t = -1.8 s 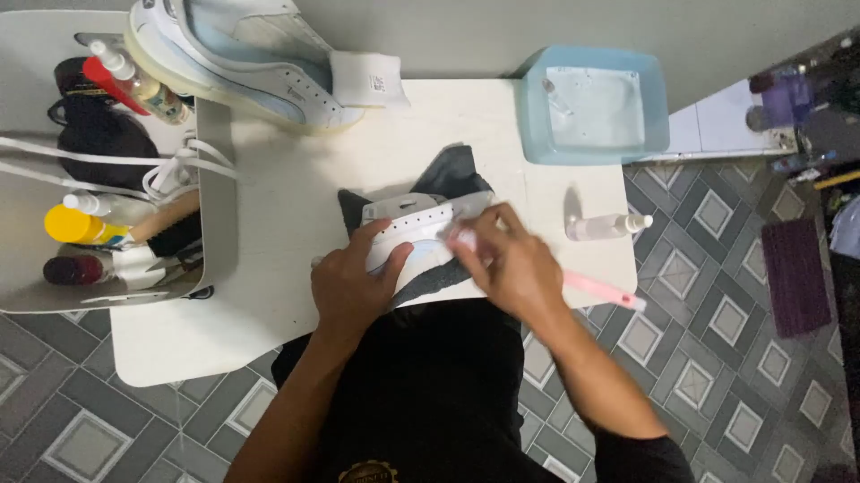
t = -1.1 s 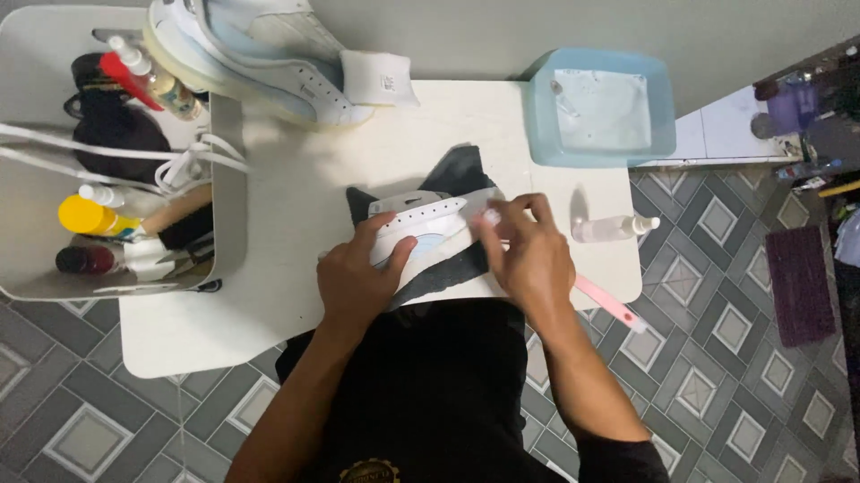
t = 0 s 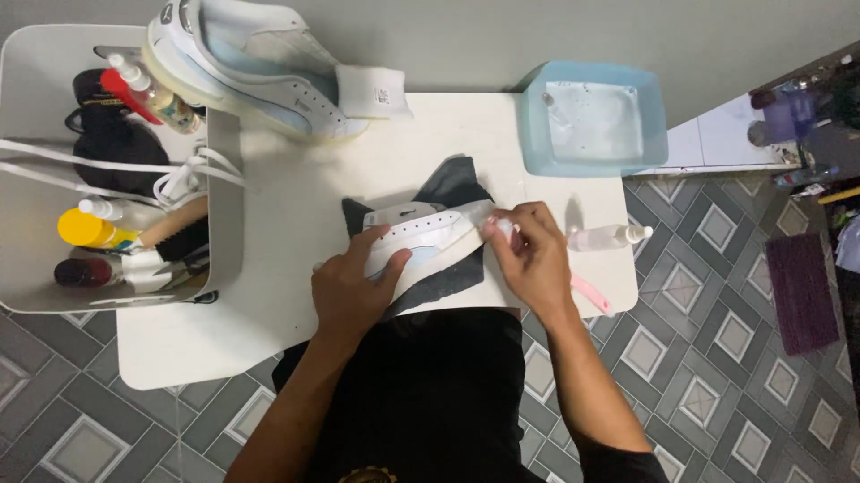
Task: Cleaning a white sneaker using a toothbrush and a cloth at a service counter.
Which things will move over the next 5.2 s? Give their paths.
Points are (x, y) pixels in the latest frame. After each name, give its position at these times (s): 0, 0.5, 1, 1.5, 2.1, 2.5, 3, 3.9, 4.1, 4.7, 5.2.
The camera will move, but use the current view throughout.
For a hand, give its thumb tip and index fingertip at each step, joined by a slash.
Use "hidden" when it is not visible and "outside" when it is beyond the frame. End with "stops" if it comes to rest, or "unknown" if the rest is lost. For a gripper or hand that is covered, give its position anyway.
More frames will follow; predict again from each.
pink long-handled brush: (556, 267) (537, 291) (545, 281) (508, 286) (534, 271) (554, 253) (551, 267) (562, 263) (524, 285) (533, 270) (526, 287)
right hand: (488, 226)/(493, 220) (454, 255)/(469, 265) (468, 233)/(489, 246) (445, 265)/(451, 251) (473, 227)/(487, 243) (487, 198)/(492, 205) (469, 221)/(473, 221) (494, 205)/(494, 196) (438, 261)/(435, 240) (463, 233)/(463, 237) (438, 247)/(446, 239)

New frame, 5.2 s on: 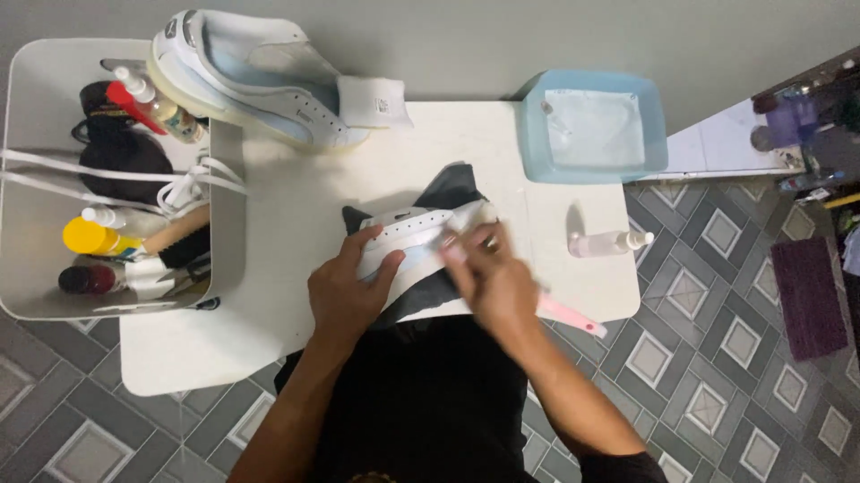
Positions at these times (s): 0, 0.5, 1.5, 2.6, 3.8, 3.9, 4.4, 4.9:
pink long-handled brush: (525, 294) (550, 278) (539, 281) (528, 297) (518, 300) (538, 273) (517, 292) (545, 267)
right hand: (437, 254)/(445, 246) (469, 225)/(474, 211) (440, 242)/(450, 248) (432, 262)/(437, 255) (421, 264)/(424, 245) (458, 229)/(467, 233) (429, 262)/(431, 245) (472, 215)/(503, 200)

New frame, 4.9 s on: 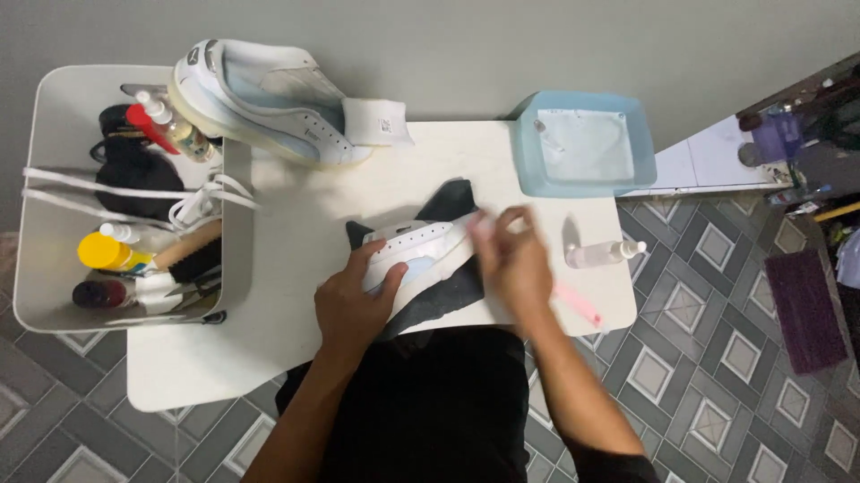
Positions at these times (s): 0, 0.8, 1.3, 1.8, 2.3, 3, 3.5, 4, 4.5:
pink long-handled brush: (542, 278) (552, 278) (521, 288) (541, 284) (538, 265) (526, 286) (541, 274) (549, 268) (528, 286)
right hand: (470, 228)/(499, 214) (481, 224)/(480, 224) (432, 264)/(435, 259) (463, 245)/(465, 237) (486, 218)/(481, 212) (459, 251)/(461, 240) (488, 221)/(487, 234) (490, 214)/(487, 208) (447, 249)/(448, 253)

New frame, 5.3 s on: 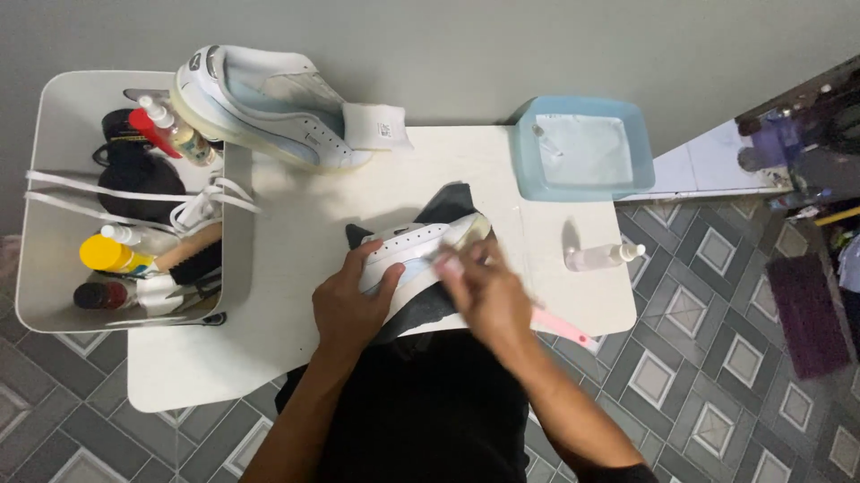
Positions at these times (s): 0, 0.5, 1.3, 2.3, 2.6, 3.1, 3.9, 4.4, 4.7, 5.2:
white sneaker with light blue stripe: (406, 260) (405, 263) (393, 262) (366, 262) (369, 261) (377, 265) (375, 262) (373, 275) (377, 293) (400, 281)
pink long-handled brush: (523, 310) (549, 268) (513, 237) (513, 237) (513, 237) (513, 237) (513, 237) (513, 237) (513, 237) (528, 238)
dark gray cloth: (427, 301) (427, 301) (441, 279) (455, 274) (396, 285) (428, 283) (405, 286) (424, 298) (430, 307) (440, 299)
left hand: (400, 268)/(377, 247) (399, 268)/(375, 246) (382, 267)/(358, 246) (356, 266)/(331, 245) (369, 272)/(344, 251) (367, 273)/(345, 252) (371, 275)/(349, 251) (348, 285)/(325, 263) (355, 305)/(332, 281) (387, 290)/(365, 264)
right hand: (441, 267)/(439, 255) (498, 203)/(506, 197) (451, 283)/(478, 262) (551, 272)/(553, 271) (399, 277)/(408, 280) (460, 206)/(454, 190) (437, 225)/(423, 228) (448, 219)/(438, 218) (459, 231)/(451, 224) (525, 253)/(537, 227)

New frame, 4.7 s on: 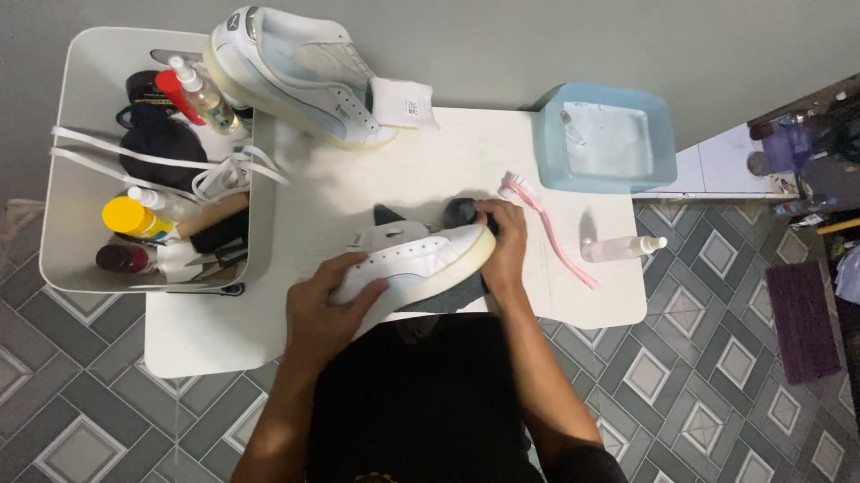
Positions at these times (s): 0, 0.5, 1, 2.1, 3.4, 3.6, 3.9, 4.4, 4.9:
white sneaker with light blue stripe: (404, 271) (425, 262) (422, 266) (422, 268) (421, 260) stops
pink long-handled brush: (548, 228) (559, 225) (619, 173) (610, 169) (536, 266) (530, 264) (539, 275) (545, 289) (530, 299)
dark gray cloth: (454, 288) (471, 279) stops
left hand: (381, 282)/(360, 257) (412, 270)/(390, 243) (412, 272)/(392, 247) (411, 276)/(396, 248) (413, 268)/(390, 243) stops
right hand: (482, 216)/(476, 209) (546, 242)/(560, 217) (615, 176)/(617, 156) (605, 180)/(624, 149) (507, 256)/(510, 226) (503, 244)/(507, 222) (508, 255)/(495, 235) (510, 280)/(495, 258) (485, 293)/(468, 279)

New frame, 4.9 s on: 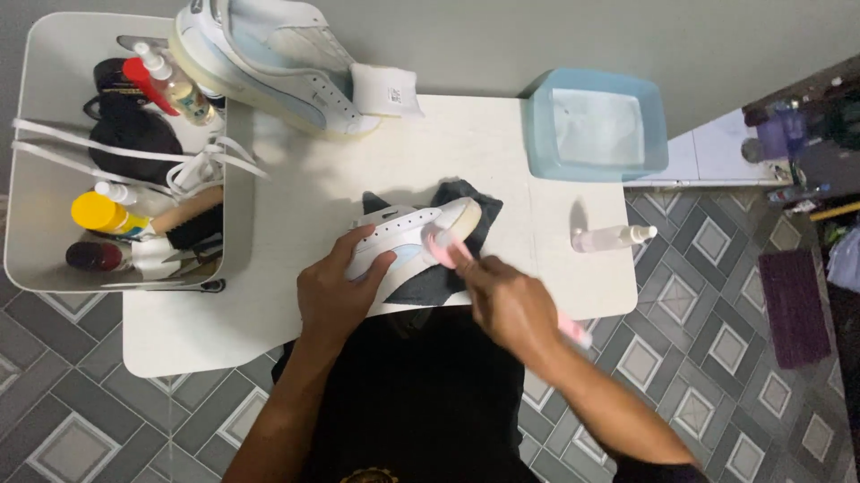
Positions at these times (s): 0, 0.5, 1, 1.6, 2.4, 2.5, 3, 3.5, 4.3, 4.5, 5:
pink long-handled brush: (509, 291) (531, 272) (540, 265) (537, 264) (512, 287) (540, 266) (512, 287) (505, 303) (525, 289) (544, 267) (522, 281)
right hand: (469, 285)/(452, 270) (488, 260)/(477, 239) (503, 238)/(490, 222) (500, 237)/(490, 215) (469, 272)/(457, 246) (501, 237)/(491, 212) (475, 278)/(455, 256) (464, 299)/(446, 286) (483, 280)/(466, 262) (506, 239)/(494, 216) (477, 266)/(472, 254)

